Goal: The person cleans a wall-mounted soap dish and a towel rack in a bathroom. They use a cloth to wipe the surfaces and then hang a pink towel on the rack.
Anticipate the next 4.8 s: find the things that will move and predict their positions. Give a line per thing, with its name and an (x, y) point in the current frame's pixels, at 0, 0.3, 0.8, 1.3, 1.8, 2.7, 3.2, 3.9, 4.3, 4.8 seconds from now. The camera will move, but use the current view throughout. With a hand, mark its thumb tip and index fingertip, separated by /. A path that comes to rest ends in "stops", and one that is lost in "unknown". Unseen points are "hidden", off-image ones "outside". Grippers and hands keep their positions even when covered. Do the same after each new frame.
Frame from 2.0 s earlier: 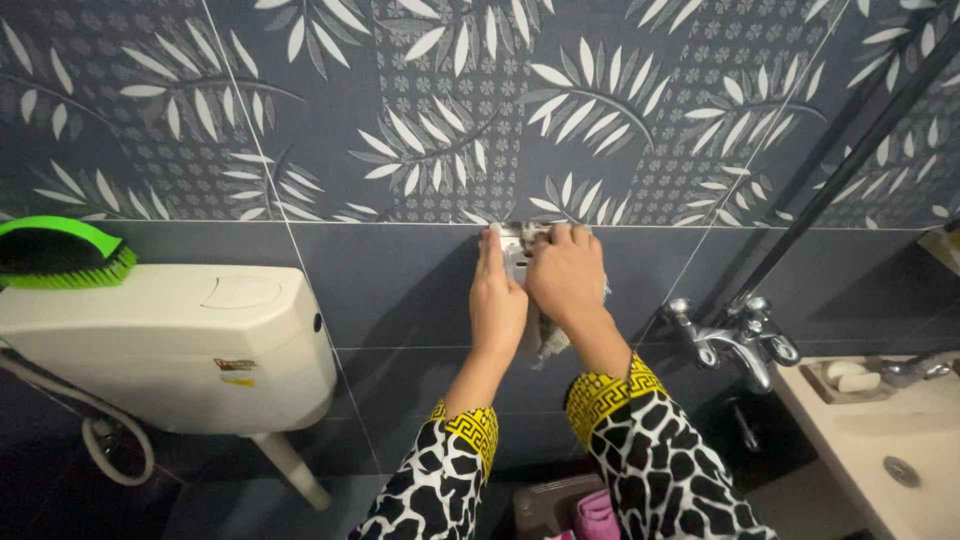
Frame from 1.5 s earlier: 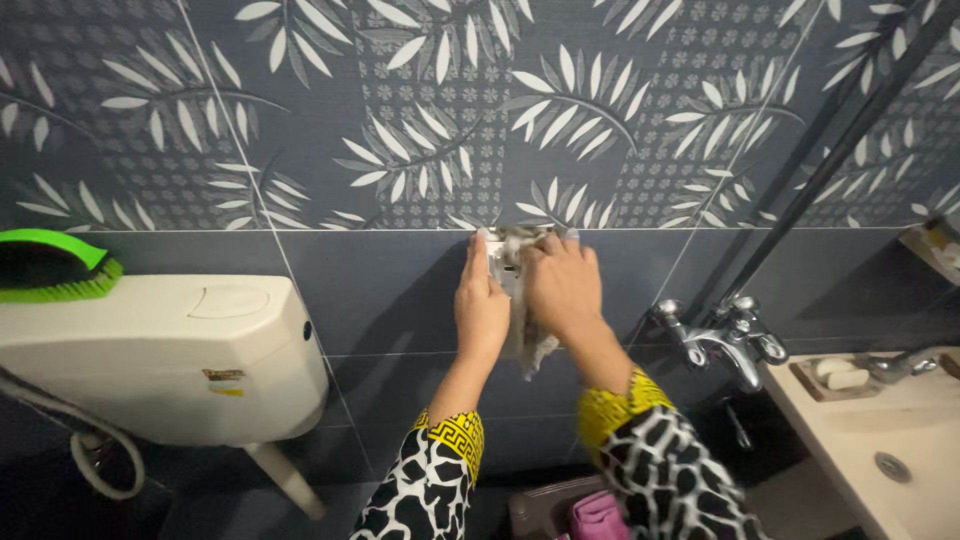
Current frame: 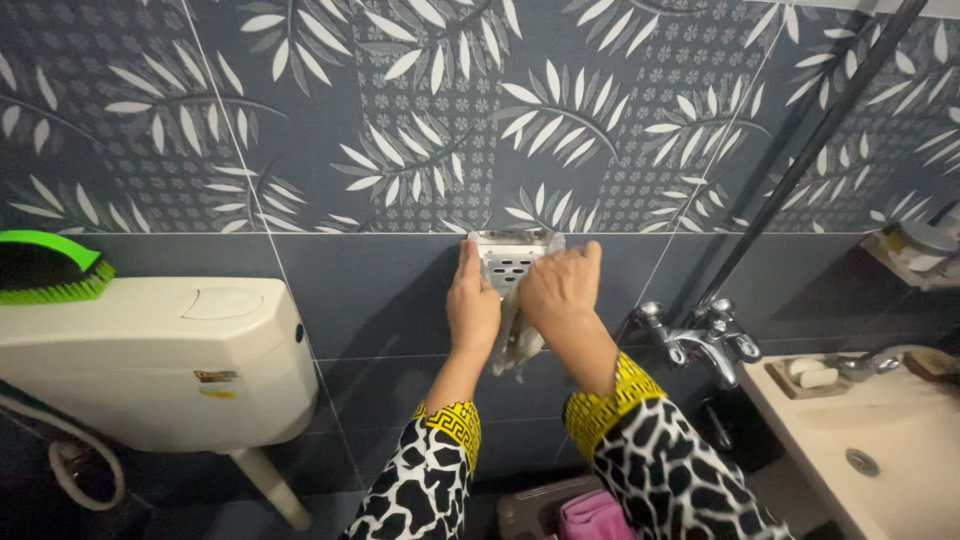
grey-white cleaning cloth: (519, 327) (522, 339) (530, 320) (507, 330) (524, 283) (512, 300) (514, 293) (513, 317) (515, 313) (508, 310)
right hand: (537, 276)/(547, 287) (534, 283)/(548, 280) (539, 293)/(539, 280) (537, 303)/(520, 285) (502, 273)/(527, 239) (490, 279)/(488, 243) (509, 268)/(540, 236) (500, 276)/(484, 243) (489, 276)/(493, 254) (512, 281)/(507, 269)

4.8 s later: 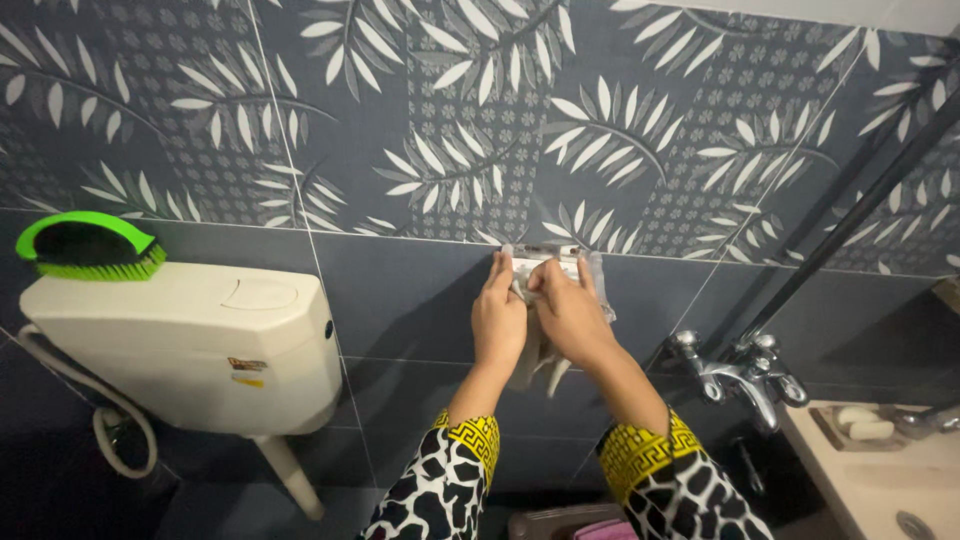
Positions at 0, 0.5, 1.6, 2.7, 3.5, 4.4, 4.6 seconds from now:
right hand: (543, 298)/(539, 284) (523, 288)/(524, 270) (525, 283)/(524, 259) (528, 247)/(526, 243) (533, 251)/(534, 249) (570, 277)/(576, 270) (561, 292)/(583, 290)

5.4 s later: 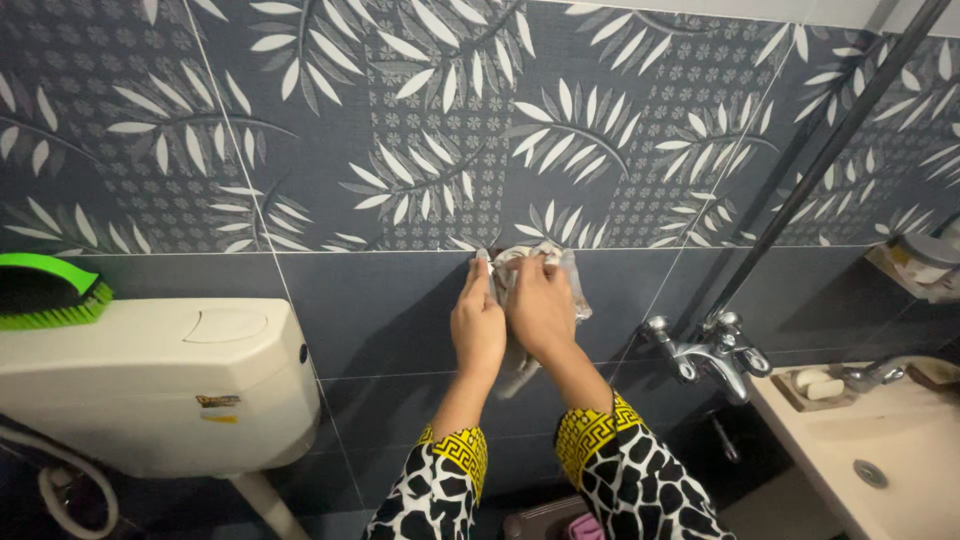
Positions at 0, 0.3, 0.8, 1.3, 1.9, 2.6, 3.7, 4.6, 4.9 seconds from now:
grey-white cleaning cloth: (522, 312) (522, 333) (516, 337) (565, 363) (523, 335) (492, 364) (582, 371) (596, 402) (591, 344)
left hand: (483, 293)/(481, 255) (479, 293)/(481, 258) (478, 294)/(481, 260) (480, 292)/(478, 259) (478, 294)/(478, 261) (480, 294)/(479, 270) (520, 285)/(512, 288) (536, 313)/(525, 302) (615, 328)/(586, 299)
right hand: (516, 287)/(515, 266) (494, 285)/(504, 268) (521, 316)/(523, 294) (573, 314)/(571, 301) (553, 332)/(538, 308) (536, 339)/(530, 314) (654, 353)/(628, 342) (628, 365)/(601, 349) (617, 324)/(604, 293)

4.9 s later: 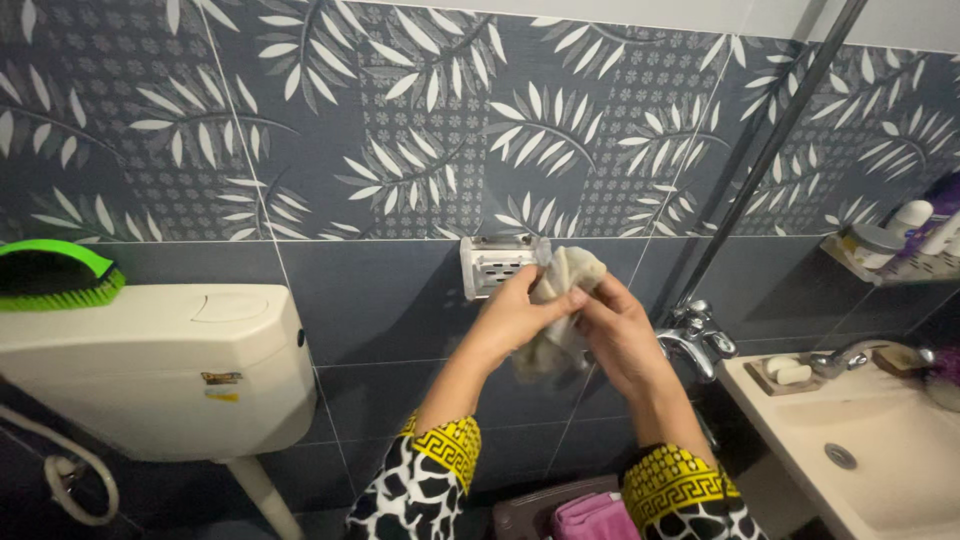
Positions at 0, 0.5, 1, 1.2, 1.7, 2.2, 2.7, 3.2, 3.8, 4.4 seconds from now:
grey-white cleaning cloth: (558, 312) (548, 295) (530, 258) (523, 269) (508, 261) (519, 275) (507, 280) (439, 260) (454, 275) (456, 261)
left hand: (577, 295)/(555, 274) (520, 253)/(512, 261) (471, 275)/(464, 253) (469, 273)/(463, 254) (468, 271)/(463, 253) (468, 269)/(463, 258) (466, 267)/(460, 254) (437, 253)/(421, 231) (468, 257)/(453, 247) (467, 246)/(457, 240)
right hand: (580, 292)/(570, 267) (553, 279)/(562, 246) (504, 267)/(523, 255) (514, 245)/(521, 247) (480, 258)/(475, 242) (482, 262)/(482, 248) (489, 276)/(484, 267) (492, 238)/(484, 234) (494, 280)/(491, 268) (491, 281)/(489, 268)

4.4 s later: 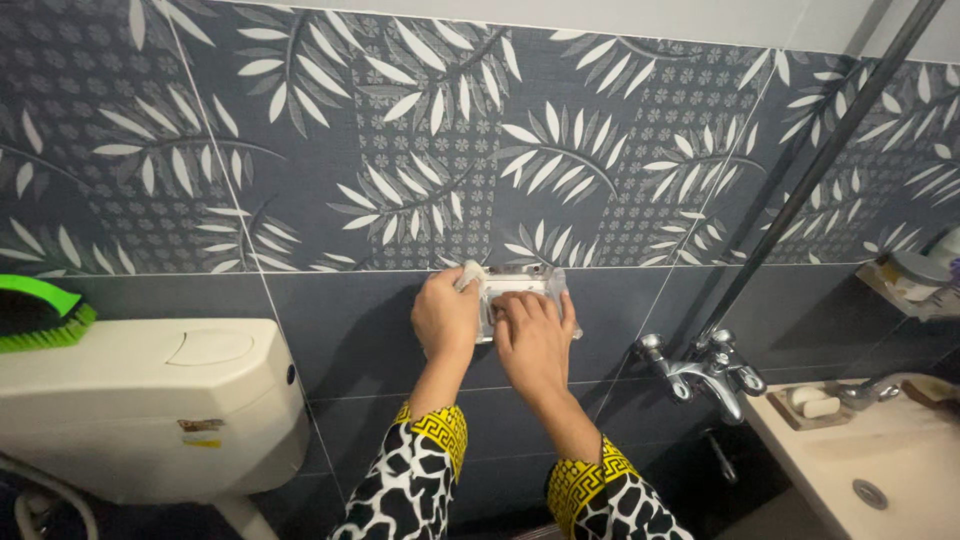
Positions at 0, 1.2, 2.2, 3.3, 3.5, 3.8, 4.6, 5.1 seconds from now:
grey-white cleaning cloth: (463, 294) (469, 313) (591, 327) (574, 370) (535, 353) (457, 332) (450, 336) (451, 357)
left hand: (476, 278)/(464, 270) (484, 309)/(461, 306) (570, 330)/(555, 306) (560, 338)/(539, 325) (556, 334)/(539, 314) (545, 332)/(537, 315) stops
right hand: (503, 319)/(500, 303) (502, 317)/(499, 302) (595, 291)/(599, 289) (595, 336)/(571, 335) (551, 322)/(533, 312) (519, 325)/(500, 316) (527, 345)/(504, 333) (546, 303)/(526, 293)

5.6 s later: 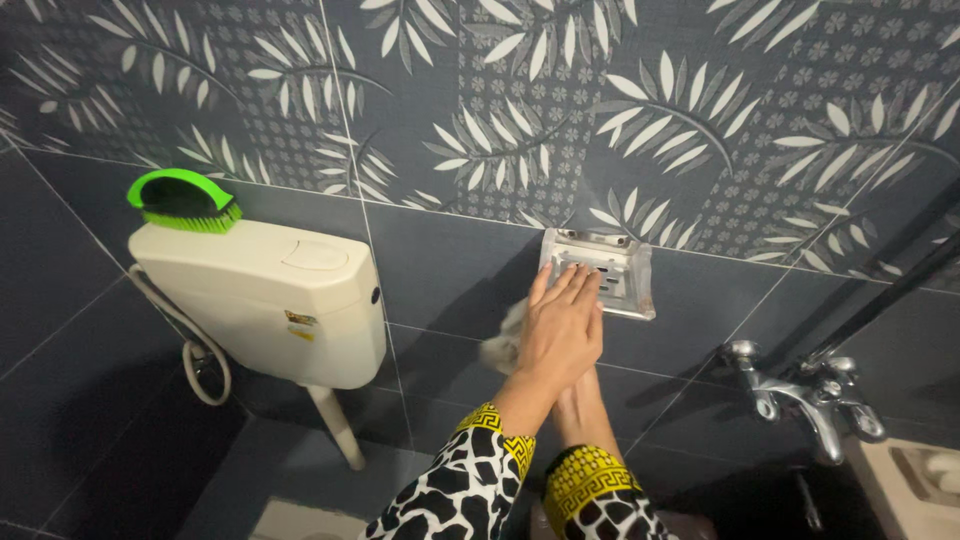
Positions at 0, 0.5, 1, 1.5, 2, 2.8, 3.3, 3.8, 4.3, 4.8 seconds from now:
grey-white cleaning cloth: (509, 339) (610, 349) (618, 357) (638, 331) (585, 363) (604, 355) (562, 355) (590, 359) (558, 384) (648, 330)
left hand: (597, 304)/(594, 272) (596, 302)/(589, 262) (595, 298)/(585, 258) (582, 267)/(575, 245) (578, 265)/(573, 251) (577, 263)/(575, 256) (553, 237)/(572, 252) (556, 242)/(572, 256) (573, 251)/(575, 255) (573, 256)/(577, 252)
right hand: (587, 321)/(568, 299) (632, 327)/(621, 304) (635, 336)/(625, 311) (632, 347)/(643, 320) (606, 338)/(614, 312) (618, 334)/(626, 318) (582, 334)/(590, 311) (600, 337)/(605, 319) (585, 329)/(587, 307) (602, 294)/(609, 287)

